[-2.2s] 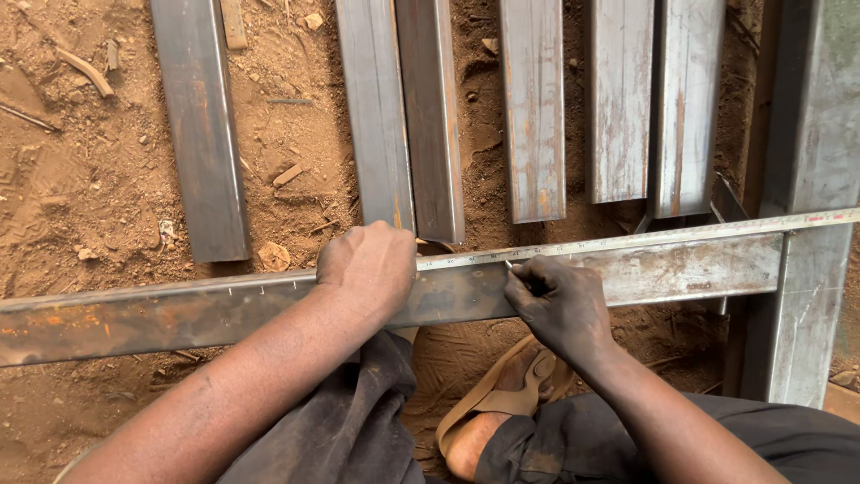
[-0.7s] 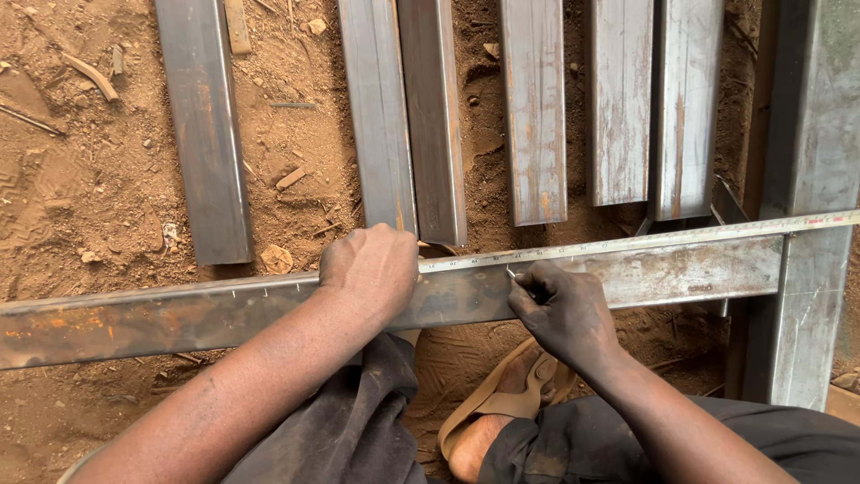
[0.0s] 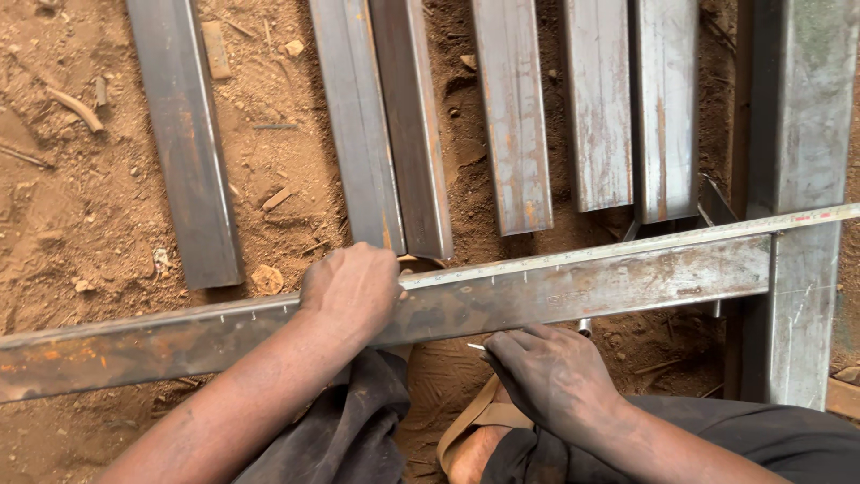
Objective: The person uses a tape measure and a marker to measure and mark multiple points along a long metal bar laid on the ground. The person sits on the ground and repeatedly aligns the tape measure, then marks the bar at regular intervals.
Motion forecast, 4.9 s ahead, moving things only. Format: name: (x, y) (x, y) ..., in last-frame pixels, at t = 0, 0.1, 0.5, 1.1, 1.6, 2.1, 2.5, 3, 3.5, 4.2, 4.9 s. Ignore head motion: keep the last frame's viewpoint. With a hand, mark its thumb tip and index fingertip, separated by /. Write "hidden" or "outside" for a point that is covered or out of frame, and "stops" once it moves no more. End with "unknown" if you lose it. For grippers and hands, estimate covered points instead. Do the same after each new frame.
tape measure: (605, 251) (605, 250) (614, 248) (612, 248) (617, 245) (531, 211) (417, 223) (393, 227) (365, 262) (364, 289) (366, 287)
small white chalk marker: (477, 347) (489, 348) (563, 274) (559, 273) (556, 285) (510, 332) (476, 335) (534, 328) (611, 319) (535, 264) (536, 263)
left hand: (396, 296)/(373, 286) (392, 294)/(373, 286) (400, 295)/(376, 294) (399, 293)/(376, 289) (398, 293)/(371, 294) (310, 299)/(293, 286) (232, 310)/(217, 303) (215, 312)/(202, 302) (224, 313)/(221, 305) (236, 320)/(230, 312) (235, 318)/(227, 307)
right hand: (494, 362)/(499, 349) (504, 361)/(513, 354) (567, 287)/(573, 286) (559, 289)/(569, 288) (558, 298)/(558, 300) (524, 347)/(522, 322) (488, 343)/(485, 320) (335, 359)/(308, 323) (580, 308)/(577, 284) (535, 275)/(515, 278) (536, 275)/(517, 278)

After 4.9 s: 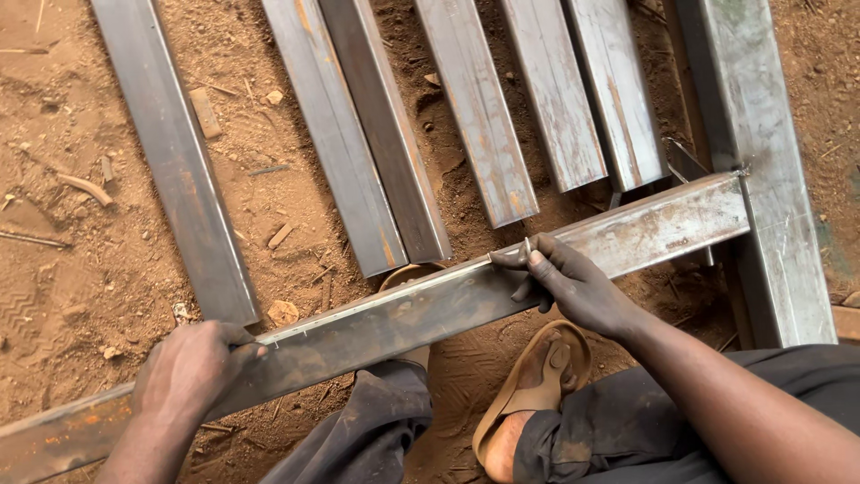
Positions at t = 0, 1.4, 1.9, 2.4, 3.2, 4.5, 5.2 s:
small white chalk marker: (528, 246) (528, 251) (527, 246) (475, 283) (477, 272) (419, 293) (420, 294)
right hand: (531, 256)/(514, 264) (528, 266)/(512, 261) (539, 259)/(534, 248) (483, 289)/(492, 294) (482, 279)/(484, 276) (424, 303)/(426, 298) (424, 303)/(427, 298)

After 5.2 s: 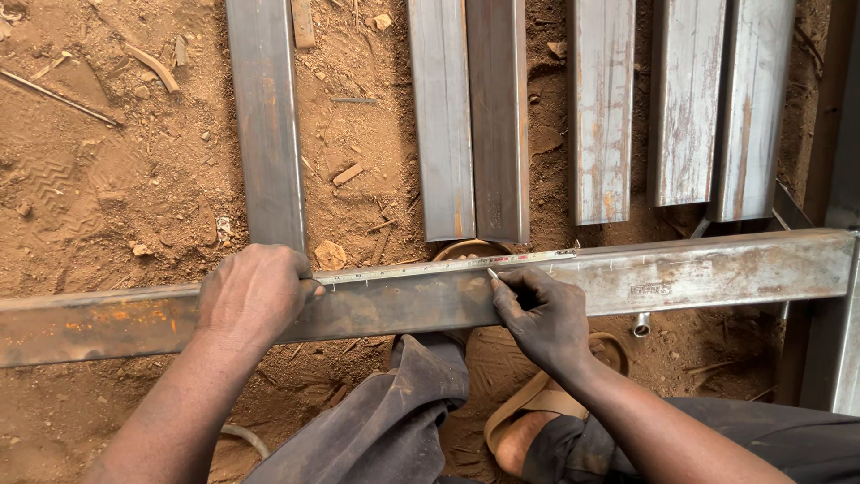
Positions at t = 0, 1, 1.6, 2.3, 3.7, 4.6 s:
tape measure: (443, 266) (443, 266) (431, 270) (434, 270) (396, 275) (399, 272)
small white chalk marker: (492, 274) (607, 228) (576, 240) (575, 242) (518, 263) (521, 261)
right hand: (496, 285)/(497, 281) (611, 234)/(615, 237) (581, 246)/(579, 252) (582, 247)/(580, 253) (519, 273)/(519, 278) (521, 268)/(508, 264)

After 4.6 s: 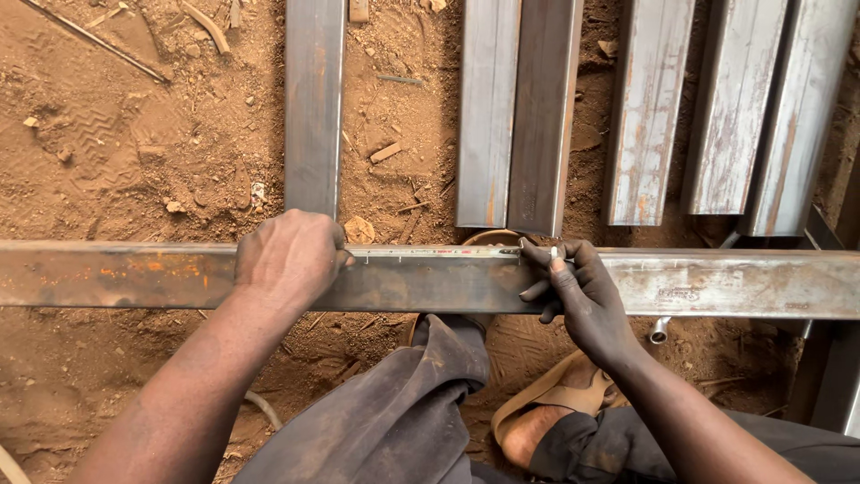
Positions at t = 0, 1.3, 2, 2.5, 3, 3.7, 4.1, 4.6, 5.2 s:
tape measure: (433, 251) (432, 253) (432, 251) (432, 249) (433, 251) (428, 252) (428, 252) (364, 254) (348, 252)
small white chalk marker: (554, 253) (522, 267) (500, 260) (457, 280) (442, 281) (434, 260) (438, 264) (432, 294) (431, 295)
left hand: (350, 262)/(335, 256) (338, 254)/(328, 255) (332, 249)/(324, 253) (326, 249)/(321, 254) (340, 256)/(325, 256) (339, 255)/(327, 256) (342, 257)/(327, 255) (270, 263)/(265, 260) (255, 258)/(253, 254)
right hand: (554, 259)/(539, 255) (528, 284)/(529, 273) (501, 267)/(507, 269) (467, 294)/(467, 290) (449, 291)/(449, 284) (440, 268)/(443, 264) (445, 274)/(447, 267) (442, 305)/(450, 302) (439, 306)/(447, 302)

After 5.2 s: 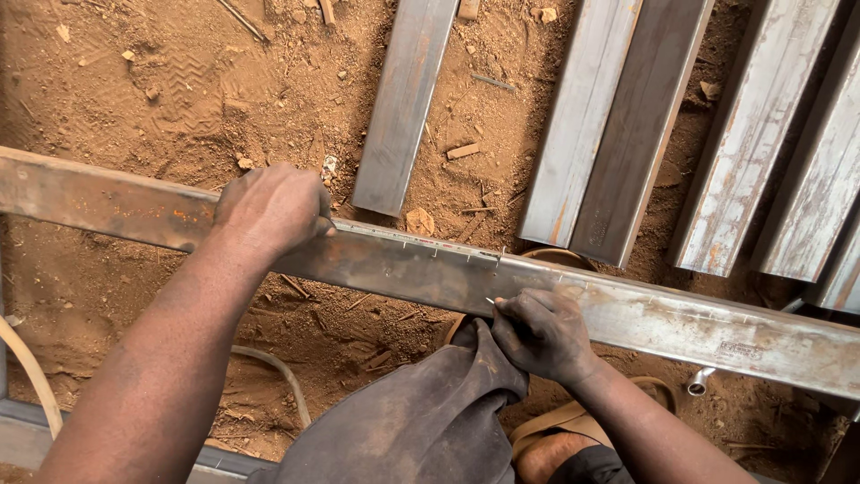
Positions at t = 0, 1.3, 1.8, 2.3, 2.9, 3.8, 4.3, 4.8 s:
tape measure: (414, 241) (517, 228) (561, 242) (593, 270) (597, 279) (597, 276) (596, 278) (589, 277)
small white chalk marker: (490, 300) (524, 323) (606, 331) (663, 355) (727, 310) (717, 307) (727, 304) (775, 301)
left hand: (325, 228)/(322, 225) (431, 235)/(420, 224) (478, 246)/(462, 236) (515, 267)/(490, 254) (513, 274)/(487, 260) stops
right hand: (497, 313)/(507, 310) (558, 335)/(548, 313) (635, 356)/(629, 339) (683, 369)/(698, 325) (730, 318)/(704, 314) (722, 317)/(704, 319) (729, 310)/(710, 315) (773, 311)/(763, 312)

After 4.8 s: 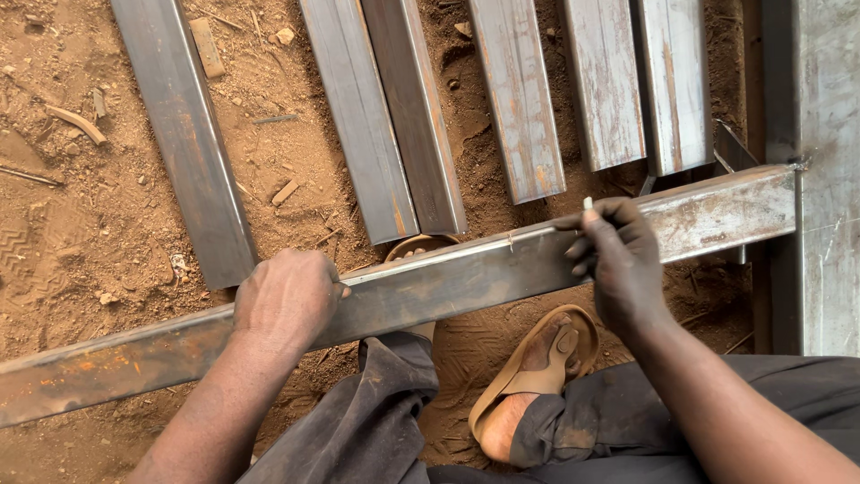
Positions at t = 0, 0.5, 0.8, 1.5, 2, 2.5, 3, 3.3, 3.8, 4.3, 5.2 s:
tape measure: (427, 259) (426, 262) (425, 260) (425, 259) (426, 259) (426, 259) (427, 260) (360, 259) (339, 283) stops
small white chalk marker: (587, 204) (485, 263) (492, 256) (489, 256) (432, 275) (428, 270) (432, 274) (435, 291) (452, 256) (451, 253) (446, 267)
left hand: (345, 291)/(330, 293) (347, 290)/(323, 286) (347, 291)/(319, 292) (339, 287)/(318, 287) (339, 288)/(321, 283) (333, 283)/(323, 281) (324, 278)/(324, 283) (273, 294)/(258, 291) (250, 306)/(245, 310) (254, 309)/(243, 308) (254, 313)/(246, 312)
right hand: (588, 215)/(584, 219) (491, 271)/(495, 273) (492, 262)/(498, 261) (495, 265)/(502, 265) (436, 285)/(441, 279) (430, 277)/(438, 275) (439, 282)/(445, 280) (443, 292)/(453, 297) (458, 262)/(462, 266) (456, 257)/(459, 262) (447, 280)/(447, 277)

